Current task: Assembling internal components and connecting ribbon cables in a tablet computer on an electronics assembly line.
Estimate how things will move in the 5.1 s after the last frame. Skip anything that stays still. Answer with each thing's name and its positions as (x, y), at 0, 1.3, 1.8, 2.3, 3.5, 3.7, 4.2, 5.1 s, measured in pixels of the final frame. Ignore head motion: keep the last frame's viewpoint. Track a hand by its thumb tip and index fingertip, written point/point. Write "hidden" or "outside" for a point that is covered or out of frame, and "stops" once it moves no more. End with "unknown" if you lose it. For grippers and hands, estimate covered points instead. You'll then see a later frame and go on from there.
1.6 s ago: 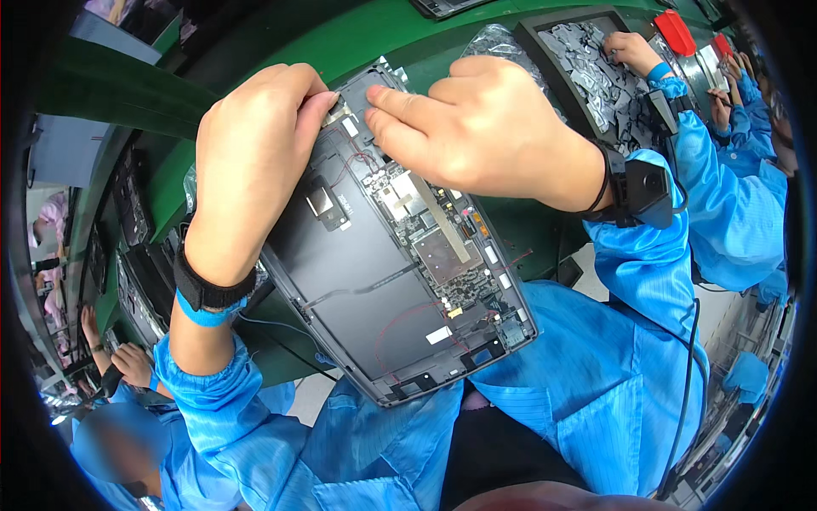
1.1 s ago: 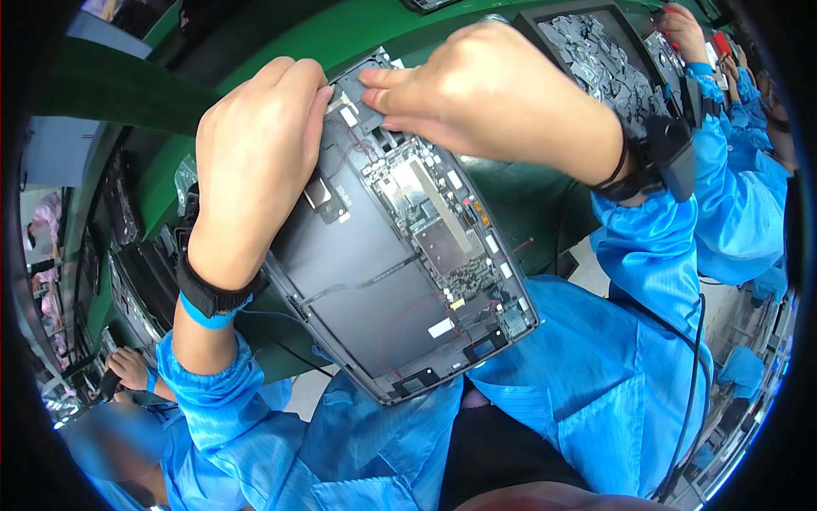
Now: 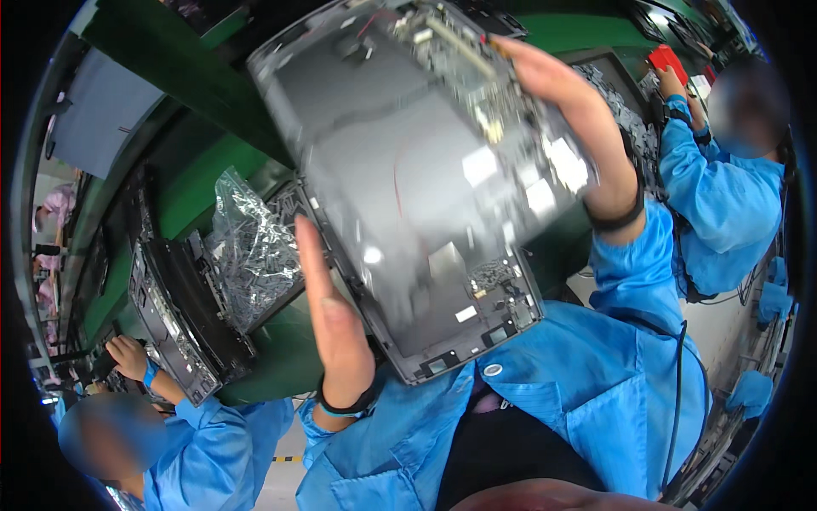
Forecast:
open gray tablet chassis: (408, 147) (229, 162) stops
open gray tablet chassis: hidden (418, 37) (424, 48) (509, 94) (419, 251) stops
gray plastic cover plate: hidden hidden hidden hidden (423, 130) (410, 137) (449, 219) (431, 214)
left hand: (330, 295)/(312, 228) (352, 227)/(299, 150) (342, 243)/(314, 168) (338, 85)/(382, 78) (407, 193)/(416, 145) (405, 169)/(412, 127) (425, 282)/(443, 236) (291, 212)/(291, 206)
right hand: (515, 61)/(478, 41) (482, 23)/(473, 14) (465, 21)/(467, 26) (584, 65)/(542, 53) (492, 181)/(497, 176) (497, 170)/(500, 168) (495, 115)/(492, 105) (458, 113)/(450, 105)

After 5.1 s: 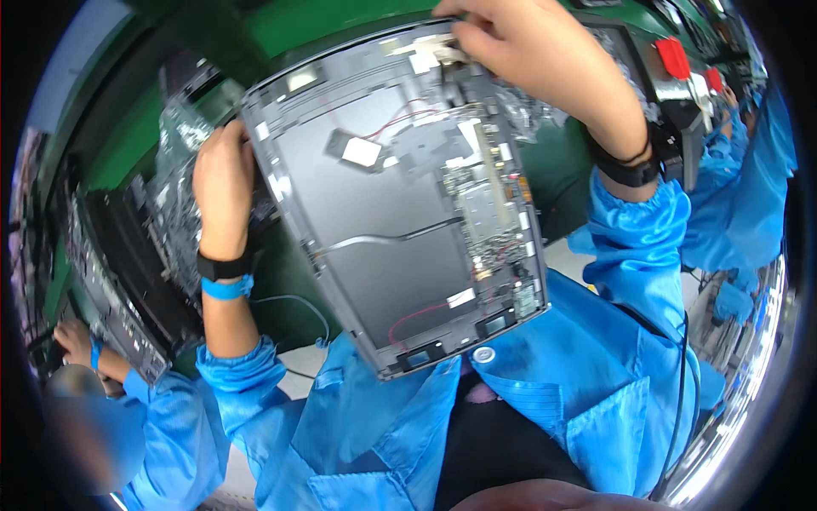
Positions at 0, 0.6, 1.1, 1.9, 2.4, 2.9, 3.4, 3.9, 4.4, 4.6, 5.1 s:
gray plastic cover plate: (428, 147) (428, 147) (428, 147) (428, 147) (428, 147) (428, 147) (428, 124) (406, 56) (428, 89) (432, 100) (429, 80)
small black button strip: hidden hidden (249, 125) (418, 12) (410, 8) hidden hidden hidden hidden hidden hidden
left hand: (244, 141)/(243, 134) (240, 140)/(242, 131) (232, 142)/(224, 102) (391, 17)/(390, 3) (390, 13)/(375, 8) (395, 62)/(400, 29) (381, 176)/(414, 114) (373, 47)/(368, 14) (388, 111)/(420, 53) (390, 120)/(423, 67) (389, 106)/(417, 50)
right hand: (477, 23)/(465, 14) (457, 32)/(465, 29) (406, 28)/(387, 5) (460, 17)/(465, 6) (449, 4)/outside (459, 3)/outside (482, 130)/(485, 104) (471, 94)/(461, 61) (484, 69)/(480, 35) (465, 26)/(479, 25) (490, 39)/outside

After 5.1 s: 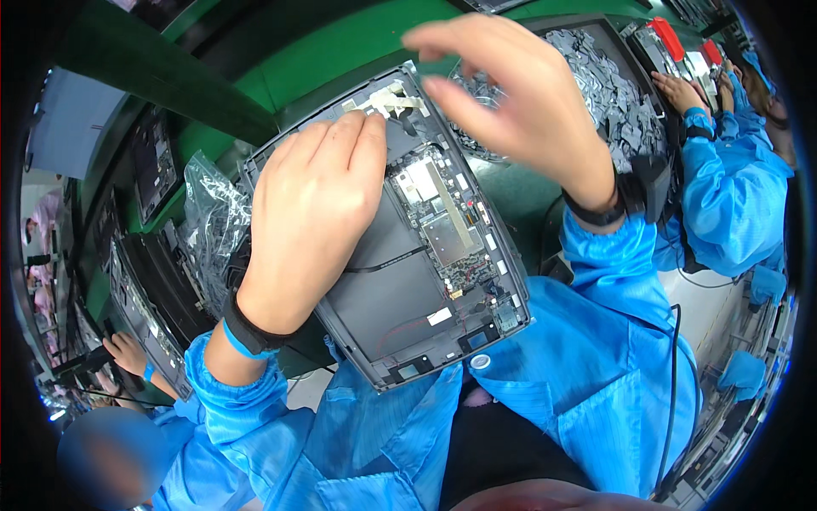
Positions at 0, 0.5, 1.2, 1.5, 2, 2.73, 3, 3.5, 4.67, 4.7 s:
gray plastic cover plate: (393, 138) (393, 121) (389, 98) (390, 98) (389, 97) (388, 107) (388, 107) (399, 102) (395, 107) (395, 107)
left hand: (361, 167)/(374, 119) (360, 142)/(379, 98) (355, 98)/(345, 98) (356, 93)/(341, 101) (355, 99)/(342, 105) (314, 311)/(292, 267) (326, 305)/(305, 263) (337, 306)/(310, 260) (347, 318)/(316, 266) (348, 319)/(317, 266)
right hand: (431, 96)/(421, 62) (432, 149)/(418, 127) (424, 141)/(434, 134) (423, 136)/(431, 130) (437, 138)/(431, 119) (492, 233)/(482, 163) (394, 108)/(406, 54) (397, 99)/(379, 57) (414, 127)/(388, 78) (412, 126)/(384, 80)

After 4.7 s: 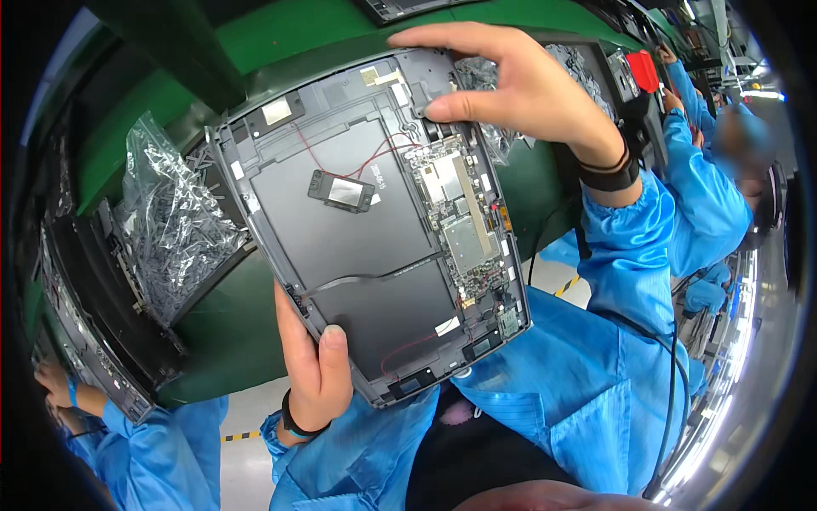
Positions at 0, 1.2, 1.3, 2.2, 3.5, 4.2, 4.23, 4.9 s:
open gray tablet chassis: (380, 227) (374, 218) (364, 226) (383, 221) (399, 227) (407, 232) (413, 230) (393, 234)
gray plastic cover plate: (426, 82) (422, 79) (401, 83) (419, 71) (399, 69) (404, 55) (412, 55) (395, 69)
left hand: (326, 329)/(283, 263) (326, 349)/(278, 285) (327, 354)/(275, 291) (316, 313)/(275, 256) (361, 55)/(359, 46) (349, 50)/(358, 35) (354, 50)/(362, 36) (358, 57)/(362, 46)
right hand: (427, 108)/(404, 49) (462, 137)/(447, 87) (446, 160)/(438, 86) (413, 82)/(394, 36) (393, 103)/(354, 59) (422, 114)/(416, 82) (425, 116)/(419, 81) (433, 141)/(421, 125)

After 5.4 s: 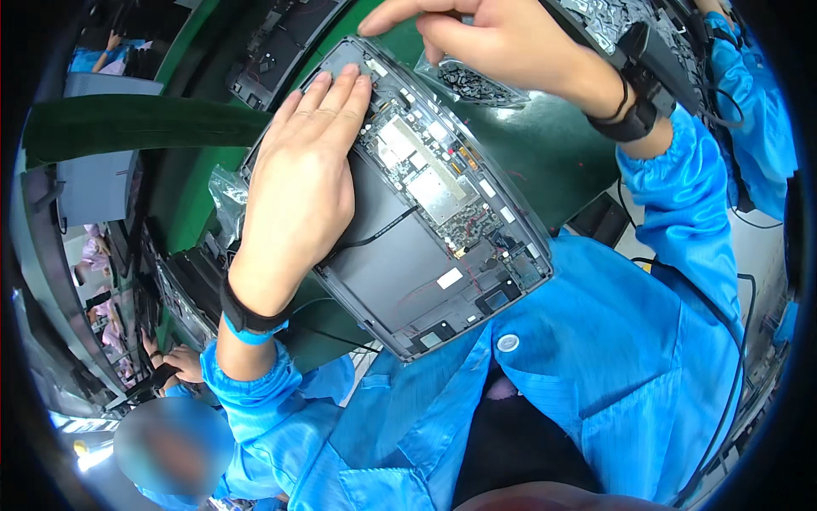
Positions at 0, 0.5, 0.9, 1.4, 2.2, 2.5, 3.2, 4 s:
open gray tablet chassis: (398, 204) (390, 195) (385, 209) (347, 181) outside outside (330, 28) (330, 28)
open gray tablet chassis: (277, 51) (277, 51) (277, 51) (277, 51) (277, 51) (277, 51) (240, 39) (371, 146)
left hand: (326, 145)/(364, 78) (277, 234)/(222, 182) (341, 300)/(318, 262) (308, 308)/(267, 249) (234, 120)/(240, 127) (227, 115)/(235, 114) (208, 126)/(206, 116) (220, 204)/(258, 157)
right hand: (427, 43)/(377, 41) (482, 196)/(468, 109) (465, 223)/(450, 126) (474, 136)/(426, 50) outside outside outside (602, 74)/(536, 32)

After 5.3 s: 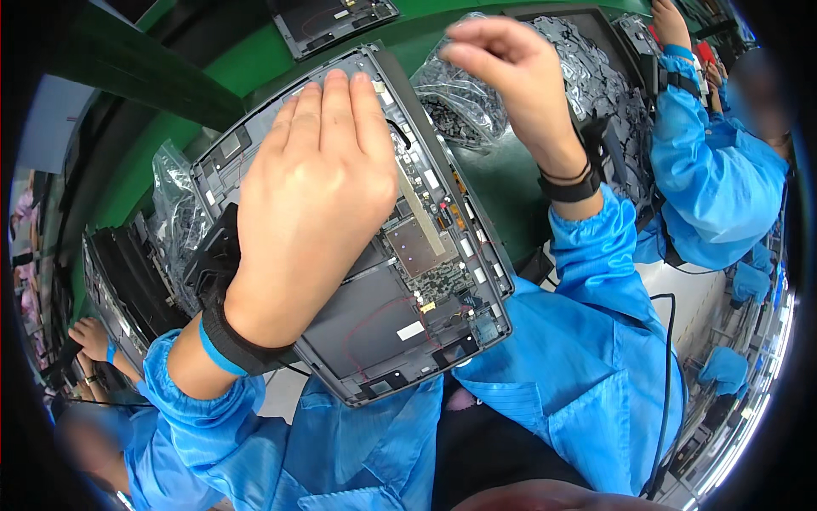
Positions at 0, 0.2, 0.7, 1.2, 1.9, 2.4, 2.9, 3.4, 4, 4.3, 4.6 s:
open gray tablet chassis: (368, 233) (368, 233) (368, 233) (357, 233) (373, 249) stops
small black button strip: hidden hidden hidden hidden hidden (301, 117) (332, 91) (353, 75) (345, 85) hidden hidden
left hand: (341, 141)/(347, 91) (373, 186)/(397, 122) (200, 233)/(197, 210) (220, 202)/(218, 194) (204, 188)/(201, 182) (270, 130)/(265, 67) (310, 80)/(312, 54) (331, 79)/(325, 61) (328, 88)/(322, 71) stops
right hand: (447, 55)/(440, 39) (397, 33)/(386, 18) (404, 63)/(383, 34) (413, 67)/(398, 45) (477, 26)/outside (346, 90)/(336, 64) (400, 60)/(410, 43) (392, 74)/(392, 63) (370, 73)/(371, 62) (373, 91)/(377, 79) (396, 91)/(368, 73)

